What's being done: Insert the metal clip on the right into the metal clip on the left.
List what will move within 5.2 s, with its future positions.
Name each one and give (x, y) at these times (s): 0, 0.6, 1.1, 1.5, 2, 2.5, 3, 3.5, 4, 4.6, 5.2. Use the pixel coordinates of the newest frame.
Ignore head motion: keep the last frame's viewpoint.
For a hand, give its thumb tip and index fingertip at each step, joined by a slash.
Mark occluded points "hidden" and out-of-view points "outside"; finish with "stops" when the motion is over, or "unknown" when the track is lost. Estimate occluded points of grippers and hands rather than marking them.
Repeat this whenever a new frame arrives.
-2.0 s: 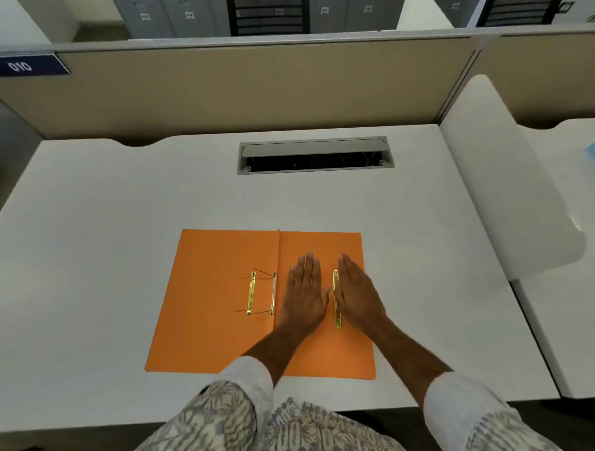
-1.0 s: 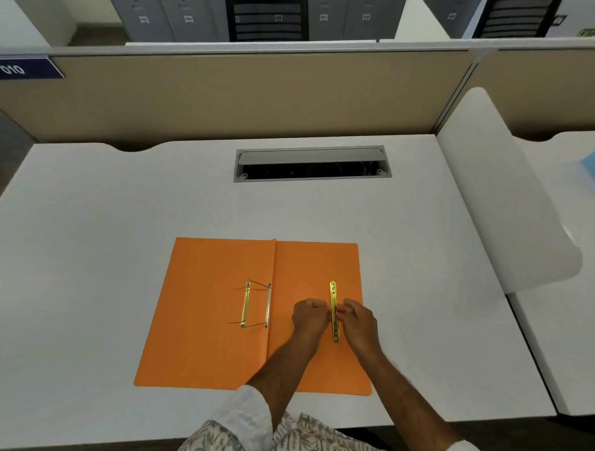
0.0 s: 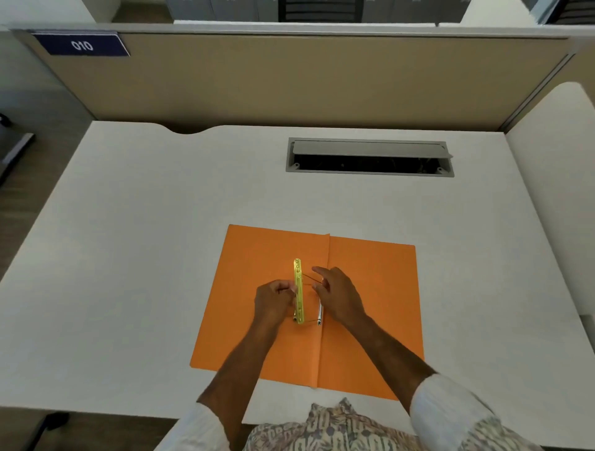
gold metal clip bar: (299, 292) (297, 293) (302, 294) (304, 295) (303, 295) (305, 296) (303, 296) (307, 298) (314, 300) (323, 302) (333, 304)
left hand: (293, 291)/(298, 290) (292, 296)/(295, 293) (298, 295)/(301, 293) (299, 295)/(302, 292) (299, 294)/(301, 292) (300, 295)/(303, 295) (300, 295)/(302, 294) (303, 297)/(305, 296) (310, 298)/(312, 297) (317, 300)/(321, 301) (331, 300)/(329, 301)
right hand: (314, 284)/(313, 267) (305, 316)/(302, 312) (310, 316)/(303, 312) (311, 314)/(304, 312) (310, 317)/(305, 313) (321, 288)/(318, 273) (312, 276)/(306, 273) (317, 281)/(306, 279) (324, 281)/(320, 269) (326, 318)/(326, 293) (334, 327)/(336, 295)

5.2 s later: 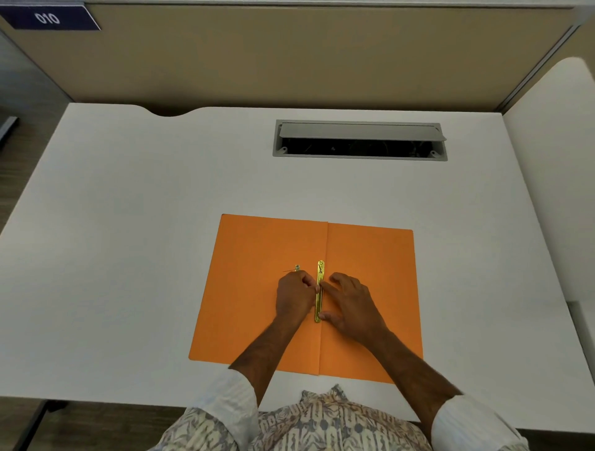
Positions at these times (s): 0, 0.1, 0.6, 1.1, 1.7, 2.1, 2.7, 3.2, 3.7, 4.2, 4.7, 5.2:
left hand: (317, 288)/(315, 289) (319, 287)/(317, 289) (321, 270)/(320, 266) (319, 266)/(319, 264) (323, 262)/(323, 262) (319, 259)/(322, 261) (319, 312)/(319, 316) (318, 322)/(318, 323) (318, 321)/(319, 322) (323, 319)/(319, 322) (323, 321)/(326, 334) (315, 326)/(318, 332)

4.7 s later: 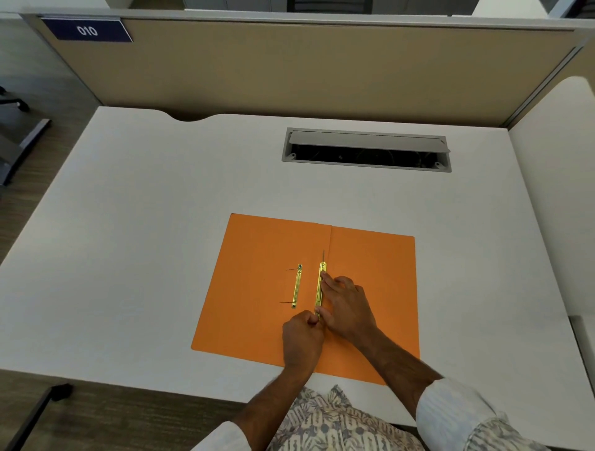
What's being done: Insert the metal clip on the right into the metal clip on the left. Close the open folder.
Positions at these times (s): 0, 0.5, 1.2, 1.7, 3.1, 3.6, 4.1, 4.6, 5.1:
gold metal clip bar: (320, 291) (319, 291) (303, 294) (303, 294) hidden hidden hidden hidden hidden
orange paper folder: (318, 296) (318, 296) (318, 296) (302, 290) (348, 287) (342, 292) (342, 291) (321, 274) (240, 216)
left hand: (320, 319)/(322, 331) (312, 323)/(315, 328) (216, 332)/(194, 326) (179, 304)/(176, 312) (404, 341)/(402, 314) (397, 335)/(390, 312) (333, 335)/(316, 303) (311, 318)/(299, 288) (232, 249)/(221, 230)
right hand: (317, 310)/(323, 283) (317, 310)/(323, 283) (309, 345)/(319, 305) (298, 334)/(308, 296) (385, 357)/(380, 325) (412, 342)/(407, 315) (353, 338)/(369, 305) (337, 313)/(347, 285) (263, 250)/(265, 223)

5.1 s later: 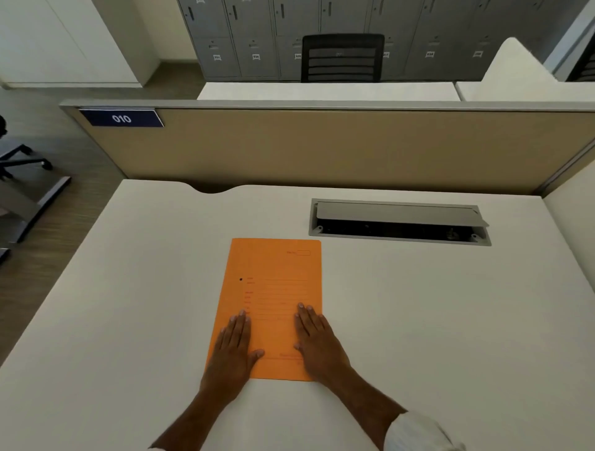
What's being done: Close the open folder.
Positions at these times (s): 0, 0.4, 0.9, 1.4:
orange paper folder: (271, 306) (258, 253) (259, 233) (261, 232)
left hand: (264, 350)/(248, 320) (247, 285)/(237, 262) (249, 261)/(241, 240) (251, 260)/(244, 244)
right hand: (295, 344)/(297, 311) (279, 286)/(282, 259) (282, 262)/(285, 237) (283, 262)/(287, 240)

